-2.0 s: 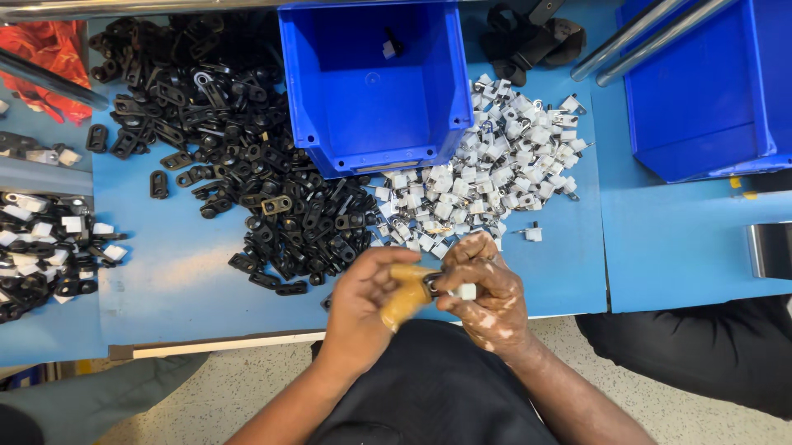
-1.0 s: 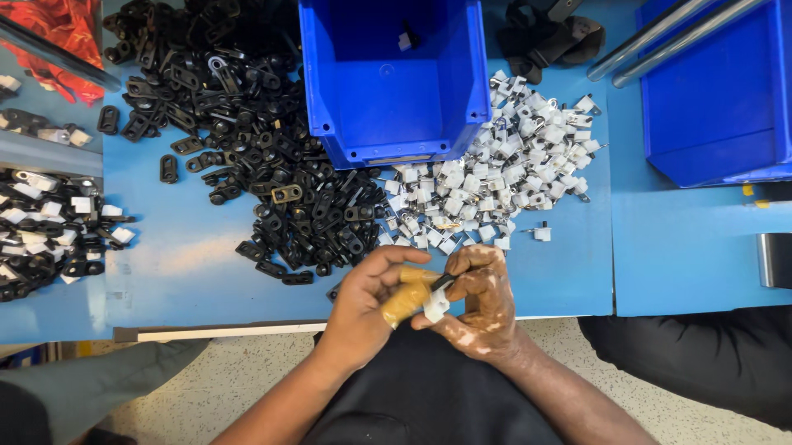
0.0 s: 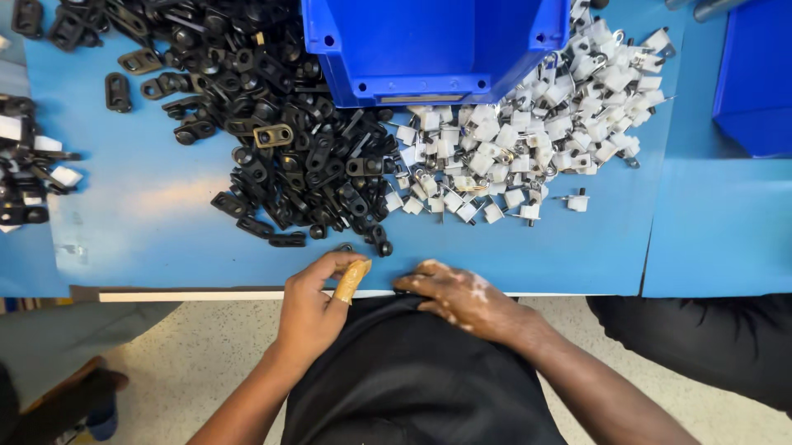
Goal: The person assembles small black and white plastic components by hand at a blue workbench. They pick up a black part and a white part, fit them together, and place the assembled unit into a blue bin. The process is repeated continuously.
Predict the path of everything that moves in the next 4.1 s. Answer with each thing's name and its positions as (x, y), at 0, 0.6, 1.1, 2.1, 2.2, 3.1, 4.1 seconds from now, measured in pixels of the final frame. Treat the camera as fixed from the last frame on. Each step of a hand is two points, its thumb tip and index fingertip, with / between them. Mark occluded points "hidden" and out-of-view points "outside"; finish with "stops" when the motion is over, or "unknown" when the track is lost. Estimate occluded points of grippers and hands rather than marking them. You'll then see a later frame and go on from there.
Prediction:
black and white plastic assembly: (457, 107) outside stops
black plastic part: hidden (403, 291) (408, 286) (429, 292) (438, 300) (482, 289) (480, 281)
white plastic part: hidden hidden hidden (471, 304) (477, 302) (512, 290) (480, 321)
left hand: (348, 280)/(360, 253) (394, 277)/(391, 253) (383, 292)/(409, 276) (417, 258)/(433, 260) (425, 270)/(437, 258) (446, 285)/(443, 247) (443, 271)/(437, 237)
right hand: (416, 288)/(404, 283) (432, 246)/(428, 233) (429, 232)/(409, 206) (472, 290)/(459, 277) (481, 291)/(465, 274) (474, 300)/(498, 267) (439, 318)/(478, 279)

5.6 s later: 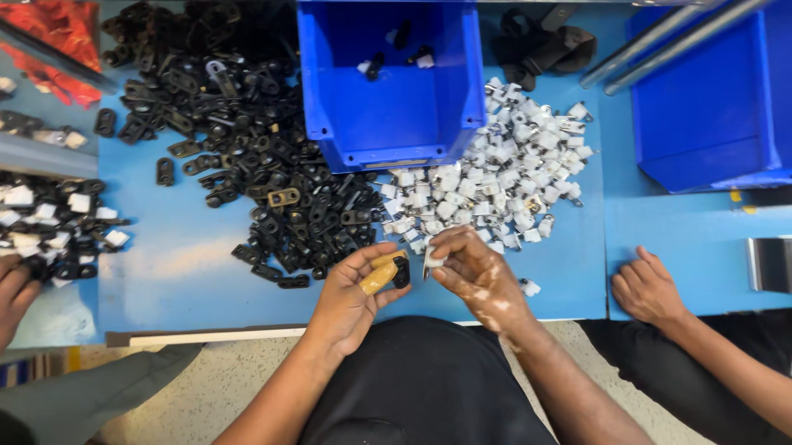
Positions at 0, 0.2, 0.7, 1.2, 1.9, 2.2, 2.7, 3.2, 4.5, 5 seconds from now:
black plastic part: (401, 272) (409, 272) (399, 292) (403, 269) (426, 278) (431, 285) (408, 259) (429, 277) (375, 40) (375, 40)
white plastic part: (433, 258) (422, 262) (415, 284) (414, 271) (436, 270) (449, 284) (426, 272) (421, 299) (367, 60) hidden
black plastic part: hidden hidden hidden hidden hidden hidden hidden hidden (361, 269) (409, 296)
white plastic part: (530, 288) (530, 288) (530, 288) (530, 288) (530, 288) (530, 288) (530, 288) (530, 288) (527, 287) (455, 356)
left hand: (386, 267)/(394, 252) (393, 266)/(405, 253) (396, 268)/(405, 274) (400, 288)/(396, 256) (410, 282)/(406, 263) (411, 288)/(404, 267) (399, 284)/(383, 255) (411, 284)/(414, 255) (352, 304)/(361, 281) (393, 299)/(407, 272)
right hand: (433, 272)/(433, 256) (433, 273)/(429, 252) (436, 291)/(421, 277) (414, 290)/(420, 259) (434, 289)/(449, 259) (426, 296)/(436, 277) (416, 295)/(423, 265) (407, 318)/(439, 291) (505, 284)/(523, 268) (460, 359)/(437, 336)

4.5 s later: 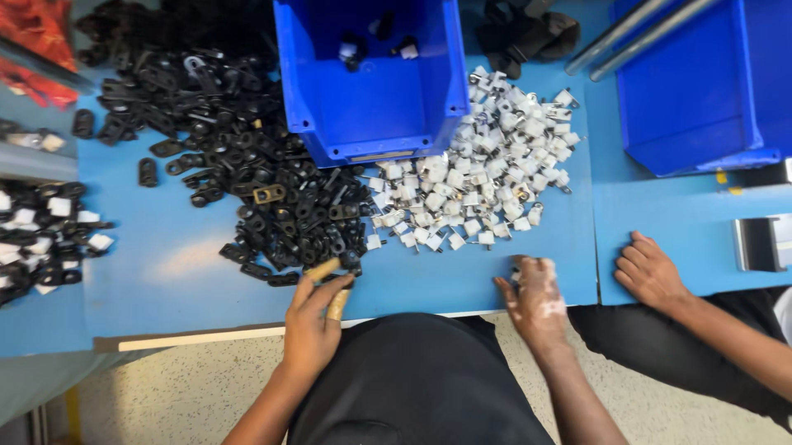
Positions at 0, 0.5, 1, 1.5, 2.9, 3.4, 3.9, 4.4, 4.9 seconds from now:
black plastic part: (350, 263) (399, 288) (406, 305) (417, 290) (425, 298) (412, 283) (403, 276) (397, 274) (390, 267)
white plastic part: (517, 274) (443, 344) (437, 299) (434, 288) (443, 306) (421, 303) (416, 293) (418, 284) (407, 274)
left hand: (343, 298)/(351, 275) (383, 291)/(396, 264) (400, 289)/(412, 292) (415, 308)/(411, 279) (403, 302)/(387, 281) (402, 289)/(394, 259) (403, 265)/(388, 237) (385, 271)/(387, 247) (382, 272)/(392, 250)
right hand: (496, 273)/(514, 256) (451, 349)/(427, 326) (443, 307)/(441, 285) (430, 303)/(436, 278) (418, 310)/(425, 293) (405, 319)/(426, 283) (415, 302)/(427, 272) (417, 295)/(413, 272) (423, 294)/(409, 260)

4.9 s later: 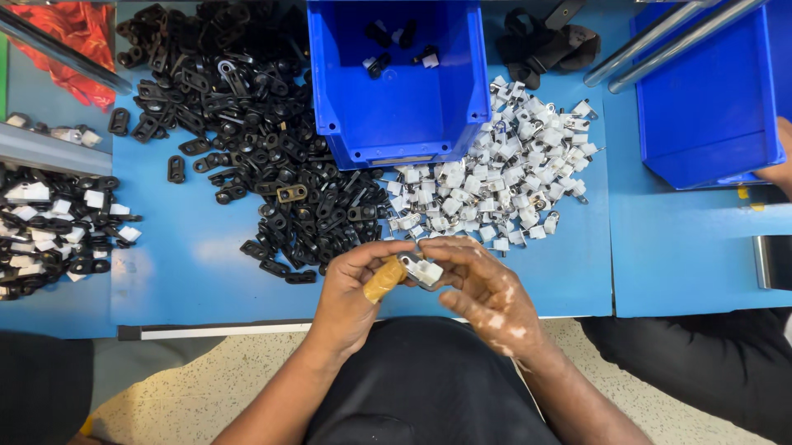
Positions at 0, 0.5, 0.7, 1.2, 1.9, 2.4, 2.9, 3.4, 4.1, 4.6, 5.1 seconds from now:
black plastic part: (410, 266) (392, 81) hidden hidden hidden hidden hidden hidden hidden hidden hidden
white plastic part: (427, 272) (405, 81) (377, 62) stops
black plastic part: hidden hidden hidden (360, 235) (421, 287) (415, 297) (420, 279) (421, 288) (431, 279) (399, 275) (426, 245)
white plastic part: hidden hidden hidden (439, 329) (442, 271) (433, 289) (430, 278) (430, 284) (437, 294) (423, 270) (444, 268)
left hand: (402, 271)/(411, 250) (386, 265)/(382, 245) (380, 248)/(377, 230) (353, 245)/(354, 224) (404, 279)/(416, 268) (415, 290)/(421, 281) (412, 293)/(412, 261) (414, 300)/(412, 272) (421, 290)/(412, 267) (378, 284)/(373, 257) (421, 264)/(410, 233)
right hand: (442, 293)/(429, 260) (436, 243)/(449, 205) (411, 242)/(416, 222) (454, 334)/(458, 335) (451, 282)/(449, 262) (442, 293)/(435, 278) (432, 288)/(438, 269) (430, 291)/(434, 271) (423, 308)/(445, 283) (407, 289)/(429, 259) (424, 284)/(443, 247)

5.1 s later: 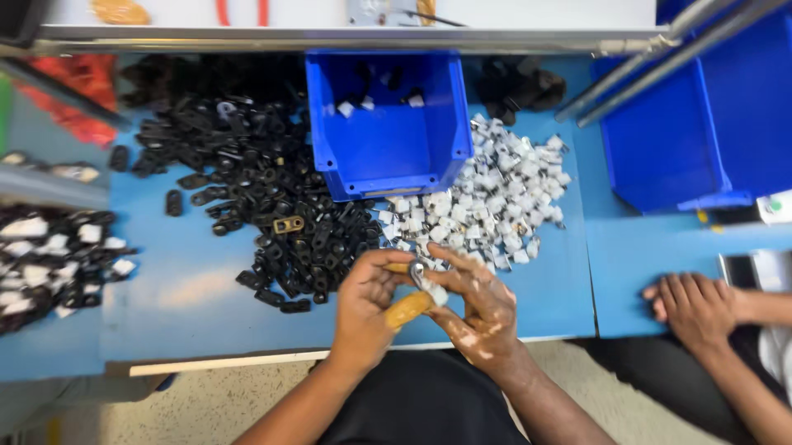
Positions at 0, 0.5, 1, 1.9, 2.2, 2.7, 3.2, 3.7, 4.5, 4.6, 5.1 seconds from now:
black plastic part: (418, 272) (454, 294) (409, 316) hidden hidden hidden hidden hidden hidden hidden hidden
white plastic part: (436, 293) (448, 314) (418, 329) hidden hidden hidden hidden hidden hidden hidden hidden
black plastic part: hidden hidden hidden (381, 297) (391, 306) (410, 303) (431, 304) (438, 314) (411, 279) (413, 277) (429, 304)
white plastic part: hidden hidden hidden (405, 284) (410, 304) (419, 298) (441, 313) (463, 311) (429, 288) (434, 299) (427, 328)
left hand: (414, 289)/(403, 261) (435, 291)/(435, 270) (370, 296)/(372, 271) (369, 290)/(382, 280) (384, 293)/(396, 302) (404, 320)/(401, 286) (425, 313)/(418, 289) (422, 312)/(421, 289) (400, 301)/(387, 273) (407, 291)/(394, 265) (409, 305)/(406, 278)
right hand: (418, 309)/(435, 273) (428, 332)/(467, 301) (413, 341)/(416, 316) (410, 289)/(407, 273) (422, 308)/(411, 299) (419, 310)/(418, 281) (433, 329)/(442, 300) (445, 330)/(459, 301) (415, 299)/(426, 272) (413, 309)/(424, 277) (405, 360)/(435, 310)

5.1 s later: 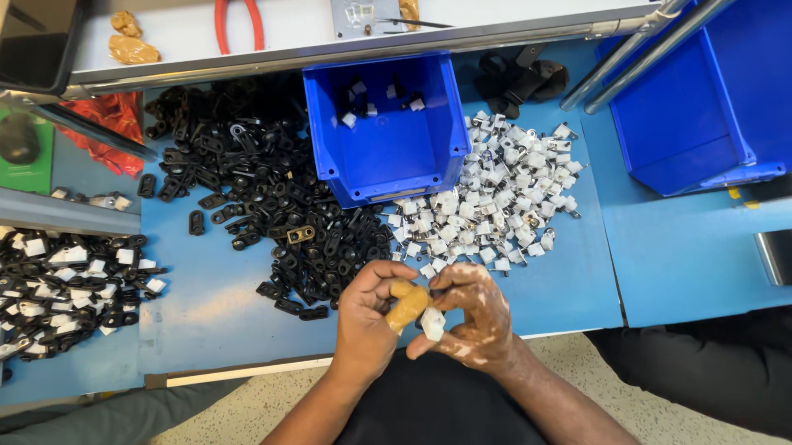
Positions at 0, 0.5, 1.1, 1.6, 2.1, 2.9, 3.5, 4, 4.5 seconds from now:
black plastic part: (433, 300) (428, 299) (429, 280) hidden hidden hidden hidden hidden hidden
white plastic part: (432, 324) (432, 313) (436, 283) hidden hidden hidden hidden hidden hidden
black plastic part: hidden hidden hidden hidden (394, 294) (420, 319) (418, 297) (414, 329) (414, 336)
white plastic part: hidden hidden hidden hidden (448, 309) (427, 307) (422, 313) (439, 323) (442, 348)
left hand: (414, 302)/(410, 276) (402, 307)/(400, 280) (369, 296)/(373, 275) (380, 270)/(376, 254) (397, 301)/(402, 280) (410, 309)/(416, 300) (410, 315)/(402, 290) (395, 330)/(384, 314) (406, 344)/(390, 310)
right hand: (413, 357)/(438, 305) (415, 346)/(439, 284) (422, 310)/(435, 260) (413, 263)/(404, 249) (445, 311)/(442, 298) (433, 315)/(423, 293) (420, 327)/(429, 301) (426, 339)/(430, 306) (414, 357)/(421, 347)

